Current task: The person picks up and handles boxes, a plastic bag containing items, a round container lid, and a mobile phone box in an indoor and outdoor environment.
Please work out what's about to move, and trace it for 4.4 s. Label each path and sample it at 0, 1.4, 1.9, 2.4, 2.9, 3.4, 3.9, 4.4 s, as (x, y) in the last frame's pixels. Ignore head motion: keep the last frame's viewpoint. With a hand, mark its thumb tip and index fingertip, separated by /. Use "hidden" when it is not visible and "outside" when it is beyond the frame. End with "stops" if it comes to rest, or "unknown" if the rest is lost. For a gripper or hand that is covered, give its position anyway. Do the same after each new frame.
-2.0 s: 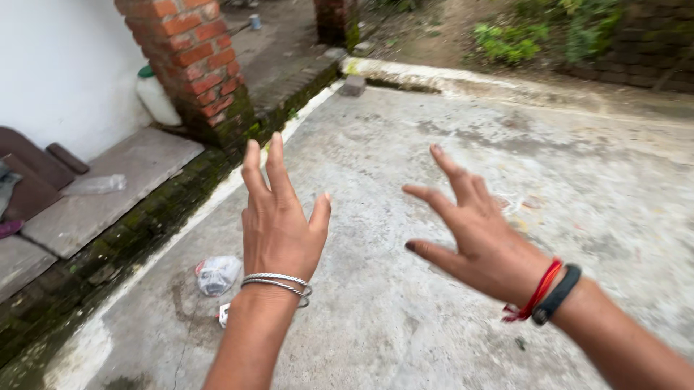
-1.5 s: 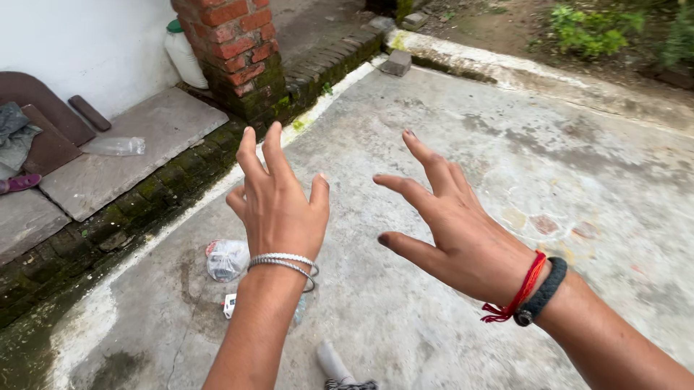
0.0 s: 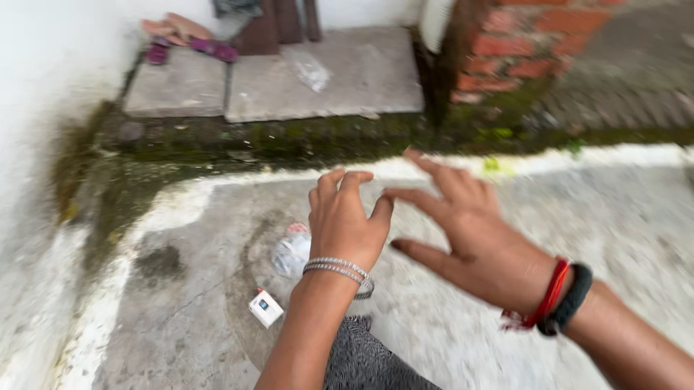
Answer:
knotted translucent plastic bag with items: (292, 256) (292, 256) (292, 256) (295, 257) (284, 246) (238, 231) (79, 321) outside
left hand: (385, 198)/(366, 173) (218, 130)/(214, 125) (278, 232)/(269, 228) (317, 253)/(304, 260) (288, 236)/(296, 244) (213, 218)/(227, 223) (62, 282)/(91, 265) outside
right hand: (398, 250)/(383, 191) (230, 108)/(213, 117) (282, 223)/(276, 225) (310, 238)/(304, 237) (297, 235)/(292, 224) (263, 230)/(238, 211) (143, 290)/(134, 282) outside

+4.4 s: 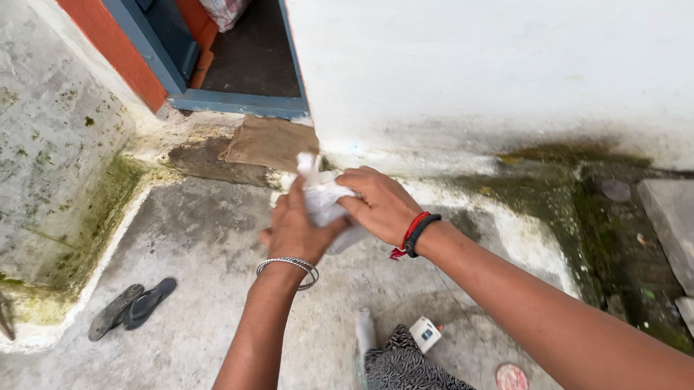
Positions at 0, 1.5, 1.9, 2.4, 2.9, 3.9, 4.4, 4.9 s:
knotted translucent plastic bag with items: (326, 204) outside outside outside outside outside outside outside
left hand: (350, 226)/(298, 173) outside outside outside outside outside outside outside
right hand: (339, 198)/(336, 186) outside outside outside outside outside outside outside

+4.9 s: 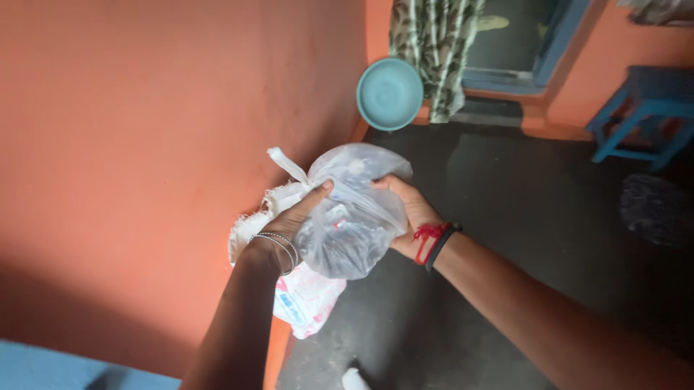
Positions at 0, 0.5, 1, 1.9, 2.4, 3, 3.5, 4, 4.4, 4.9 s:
knotted translucent plastic bag with items: (350, 211) (290, 144) (262, 164) (290, 222) (288, 224) (288, 224) hidden hidden hidden hidden
left hand: (325, 182)/(326, 190) (269, 129)/(280, 144) (235, 168)/(250, 180) (279, 237)/(277, 256) (273, 251)/(259, 282) (237, 204)/(224, 228) (258, 322)/(219, 370) outside unknown
right hand: (375, 180)/(357, 180) (307, 124)/(300, 135) (266, 153)/(268, 166) (331, 209)/(328, 213) (327, 208)/(326, 212) (282, 159)/(253, 133) (320, 213)/(270, 182) (330, 328)/(252, 331) outside unknown

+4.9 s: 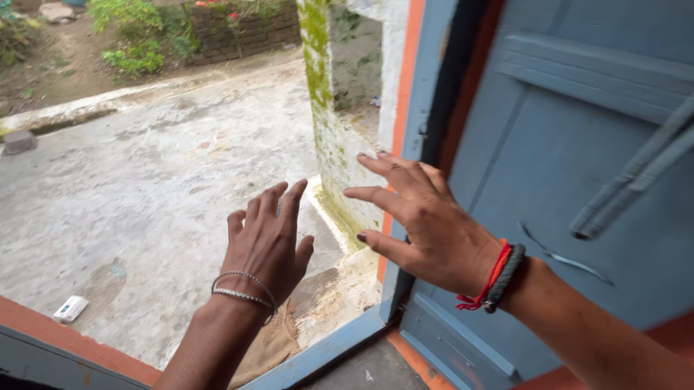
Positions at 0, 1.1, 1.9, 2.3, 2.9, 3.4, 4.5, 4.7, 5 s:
left hand: (309, 241)/(299, 175) (170, 114)/(169, 80) (69, 109)/(38, 84) outside outside (1, 126)/outside outside outside outside
right hand: (362, 240)/(348, 191) (224, 118)/(210, 91) (140, 95)/(127, 86) (78, 105)/(65, 97) (28, 117)/(10, 111) (18, 129)/(3, 123) outside outside outside

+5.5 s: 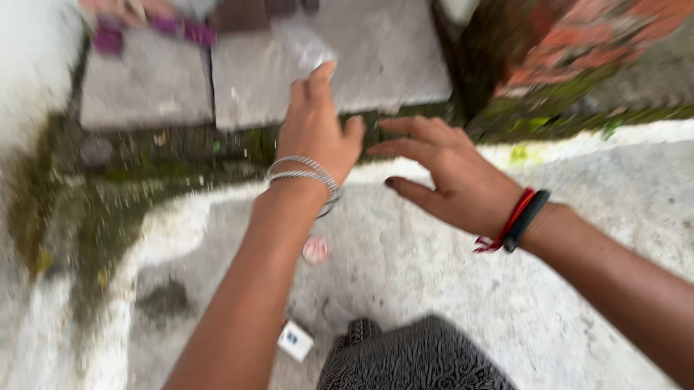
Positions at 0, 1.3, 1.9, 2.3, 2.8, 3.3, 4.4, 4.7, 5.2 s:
round red and white container lid: (316, 250) (320, 256) (293, 213) (232, 224) outside hidden hidden hidden hidden
left hand: (352, 118)/(326, 62) (310, 262)/(305, 263) (268, 224)/(269, 227) (211, 266)/(200, 257) outside unknown
right hand: (390, 188)/(371, 152) (321, 261)/(324, 242) (302, 205)/(301, 191) (254, 217)/(227, 178) outside unknown

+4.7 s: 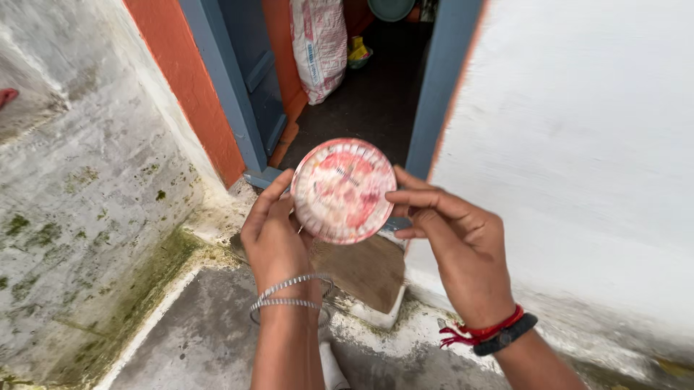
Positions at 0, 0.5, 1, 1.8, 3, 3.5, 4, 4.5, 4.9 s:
round red and white container lid: (343, 191) (277, 59) (299, 33) outside outside outside outside outside outside
left hand: (282, 195)/(293, 172) (254, 70)/(247, 46) (281, 38)/(273, 17) outside outside outside outside outside outside
right hand: (419, 208)/(394, 196) (333, 60)/(313, 57) (335, 25)/(333, 9) outside outside outside outside outside outside

